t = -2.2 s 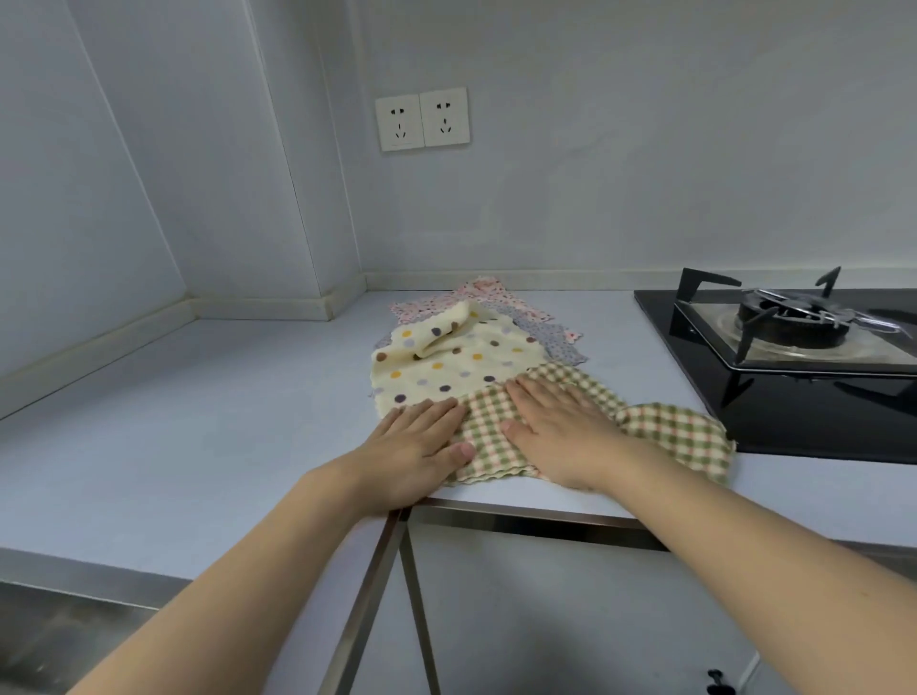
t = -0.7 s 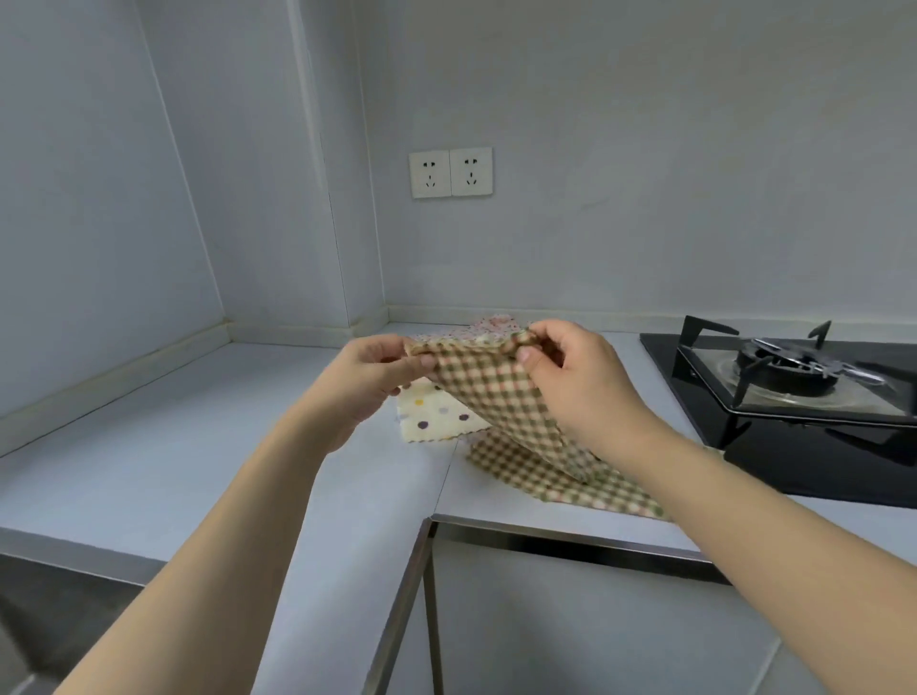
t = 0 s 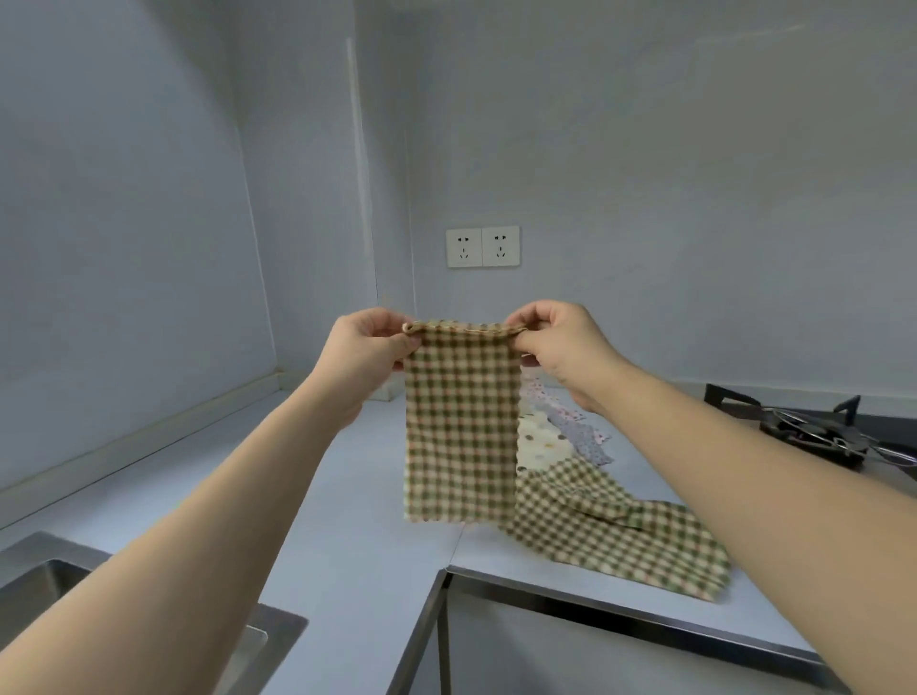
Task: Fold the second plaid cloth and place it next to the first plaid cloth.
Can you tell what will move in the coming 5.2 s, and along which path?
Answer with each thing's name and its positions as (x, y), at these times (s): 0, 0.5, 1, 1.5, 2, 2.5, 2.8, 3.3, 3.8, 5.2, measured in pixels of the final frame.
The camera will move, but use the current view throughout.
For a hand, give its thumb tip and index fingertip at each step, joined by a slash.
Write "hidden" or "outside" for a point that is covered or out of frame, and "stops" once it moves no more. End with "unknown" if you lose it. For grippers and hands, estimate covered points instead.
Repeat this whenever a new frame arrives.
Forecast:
green plaid cloth: (461, 423) (456, 542) (443, 521) (444, 524) (454, 487) (470, 470) (472, 485) (491, 505) (493, 504) (566, 476)
left hand: (415, 341)/(421, 338) (431, 618)/(431, 598) (388, 494)/(388, 503) (393, 492)/(398, 492) (423, 459)/(425, 472) (431, 425)/(430, 458) (436, 429)/(429, 447) (471, 470)/(464, 486) (470, 473)/(468, 479) (528, 484)/(513, 508)
right hand: (514, 343)/(504, 332) (525, 561)/(509, 568) (476, 473)/(461, 480) (456, 497)/(457, 491) (470, 452)/(467, 449) (503, 432)/(507, 420) (507, 436)/(501, 439) (529, 455)/(521, 450) (531, 459)/(520, 456) (559, 408)/(548, 426)

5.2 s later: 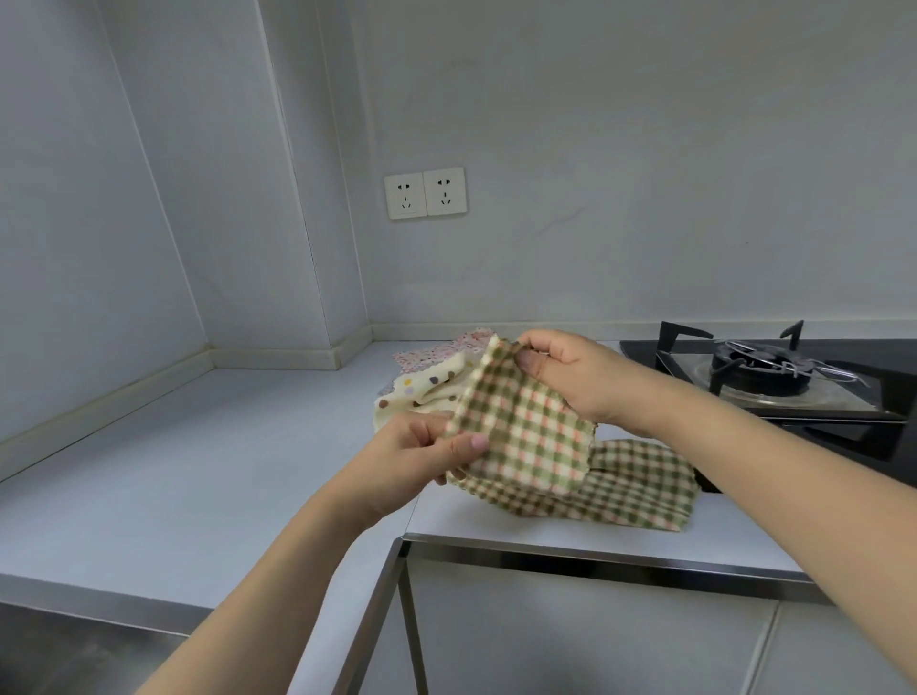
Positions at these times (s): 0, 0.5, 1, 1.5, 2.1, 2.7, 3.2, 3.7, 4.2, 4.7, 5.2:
green plaid cloth: (524, 423) (512, 435) (501, 436) (492, 465) (500, 417) (559, 349) (717, 274) outside outside outside outside
left hand: (482, 435)/(470, 463) (487, 449)/(484, 465) (502, 491)/(510, 488) (475, 419)/(482, 418) (454, 373)/(455, 404) (531, 294)/(539, 311) (701, 167)/(706, 188) outside outside outside outside
right hand: (513, 350)/(502, 371) (507, 366)/(497, 379) (480, 365)/(474, 384) (474, 395)/(472, 408) (539, 381)/(522, 388) (598, 294)/(590, 316) (801, 171)/(787, 198) outside outside outside outside

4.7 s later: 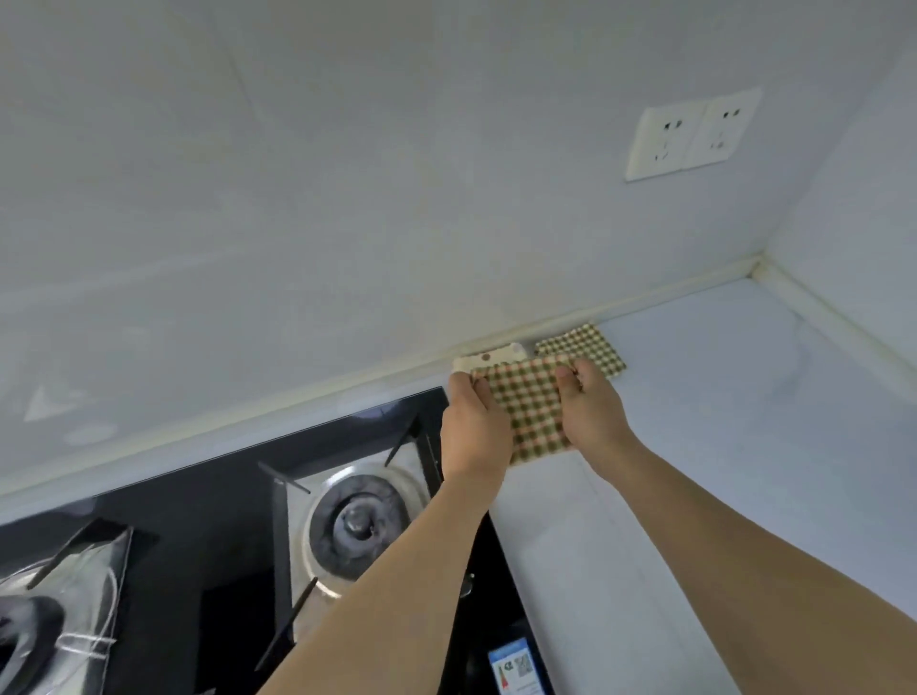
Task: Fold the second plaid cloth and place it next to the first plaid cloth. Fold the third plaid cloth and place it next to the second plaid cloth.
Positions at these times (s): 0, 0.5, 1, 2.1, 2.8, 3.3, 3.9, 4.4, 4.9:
green plaid cloth: (530, 408) (572, 362) (569, 367) (579, 337) (579, 337) (579, 337) hidden hidden hidden
left hand: (477, 376)/(484, 397) (553, 336)/(559, 341) (551, 340)/(553, 337) (460, 401)/(445, 363) (109, 618)/(103, 553) outside outside outside outside
right hand: (564, 361)/(555, 380) (605, 320)/(604, 331) (599, 332)/(603, 341) (534, 401)/(535, 368) (210, 599)/(217, 535) outside outside outside outside

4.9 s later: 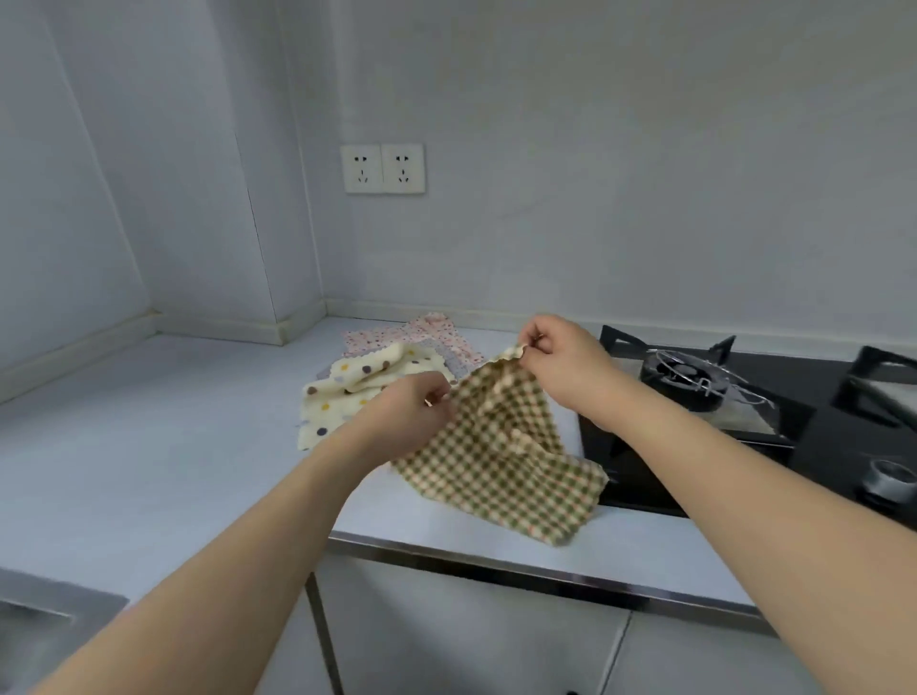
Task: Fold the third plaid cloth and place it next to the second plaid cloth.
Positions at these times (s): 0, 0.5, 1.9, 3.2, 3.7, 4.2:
green plaid cloth: (499, 456) (516, 460) (476, 497) (483, 462) (485, 448) (483, 449)
left hand: (456, 400)/(440, 411) (452, 373)/(439, 376) (423, 475)/(409, 491) (426, 418)/(424, 421) (418, 405)/(419, 412) (420, 403)/(419, 413)
right hand: (525, 348)/(519, 353) (624, 278)/(616, 292) (587, 452)/(574, 451) (546, 410)/(548, 424) (574, 399)/(559, 403) (575, 398)/(561, 405)

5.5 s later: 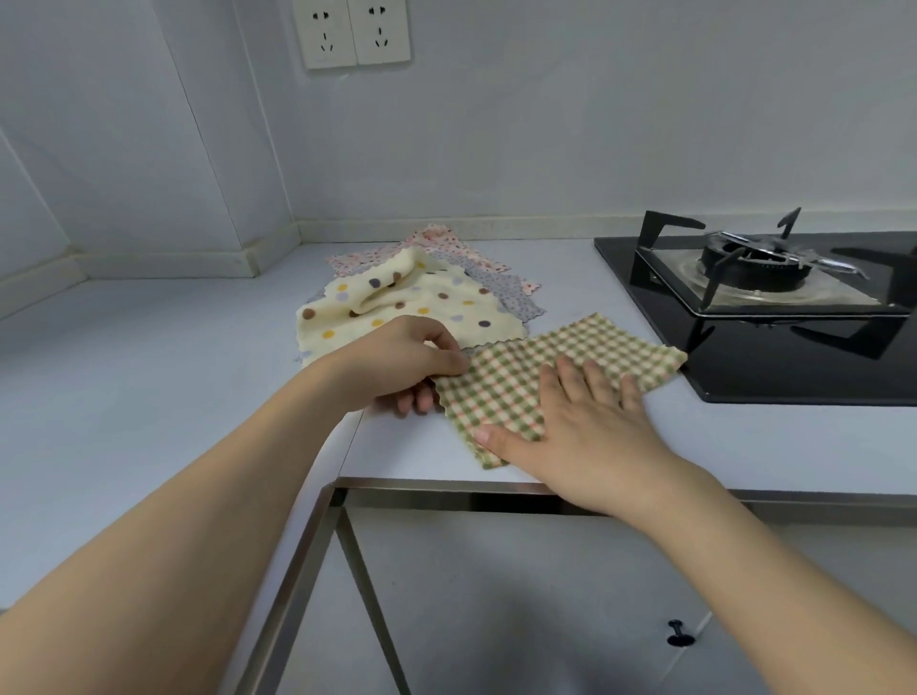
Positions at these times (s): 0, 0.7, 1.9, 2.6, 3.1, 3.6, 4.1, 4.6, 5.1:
green plaid cloth: (537, 378) (564, 400) (574, 416) (592, 418) (635, 415) (683, 384) (592, 401) (541, 381) (564, 388)
left hand: (469, 359)/(455, 366) (420, 446)/(478, 417) (528, 357)/(505, 362) (574, 362)/(565, 342) (589, 372)/(594, 350) (625, 381)/(613, 397) (579, 371)/(552, 370) (479, 337)/(502, 356) (487, 341)/(502, 368)
right hand: (482, 426)/(546, 357) (496, 531)/(518, 461) (619, 376)/(618, 362) (640, 366)/(630, 351) (684, 356)/(677, 339) (734, 314)/(702, 323) (614, 364)/(601, 362) (589, 333)/(570, 333) (607, 335)/(598, 333)

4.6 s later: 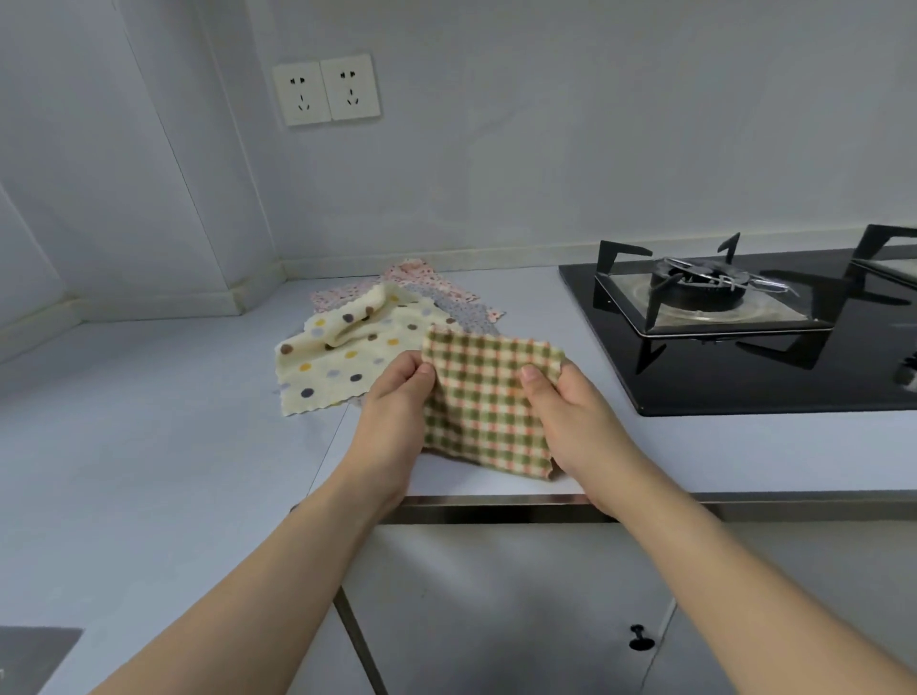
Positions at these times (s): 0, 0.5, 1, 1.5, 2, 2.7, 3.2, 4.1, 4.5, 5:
green plaid cloth: (487, 403) (504, 409) (699, 380) outside (823, 163) outside outside outside outside outside
left hand: (431, 366)/(451, 382) (435, 370)/(445, 393) (597, 256)/(593, 313) outside outside/(732, 83) outside outside outside outside outside
right hand: (526, 359)/(512, 358) (542, 359)/(535, 358) (822, 273)/(778, 291) outside outside/(893, 77) outside outside outside outside outside

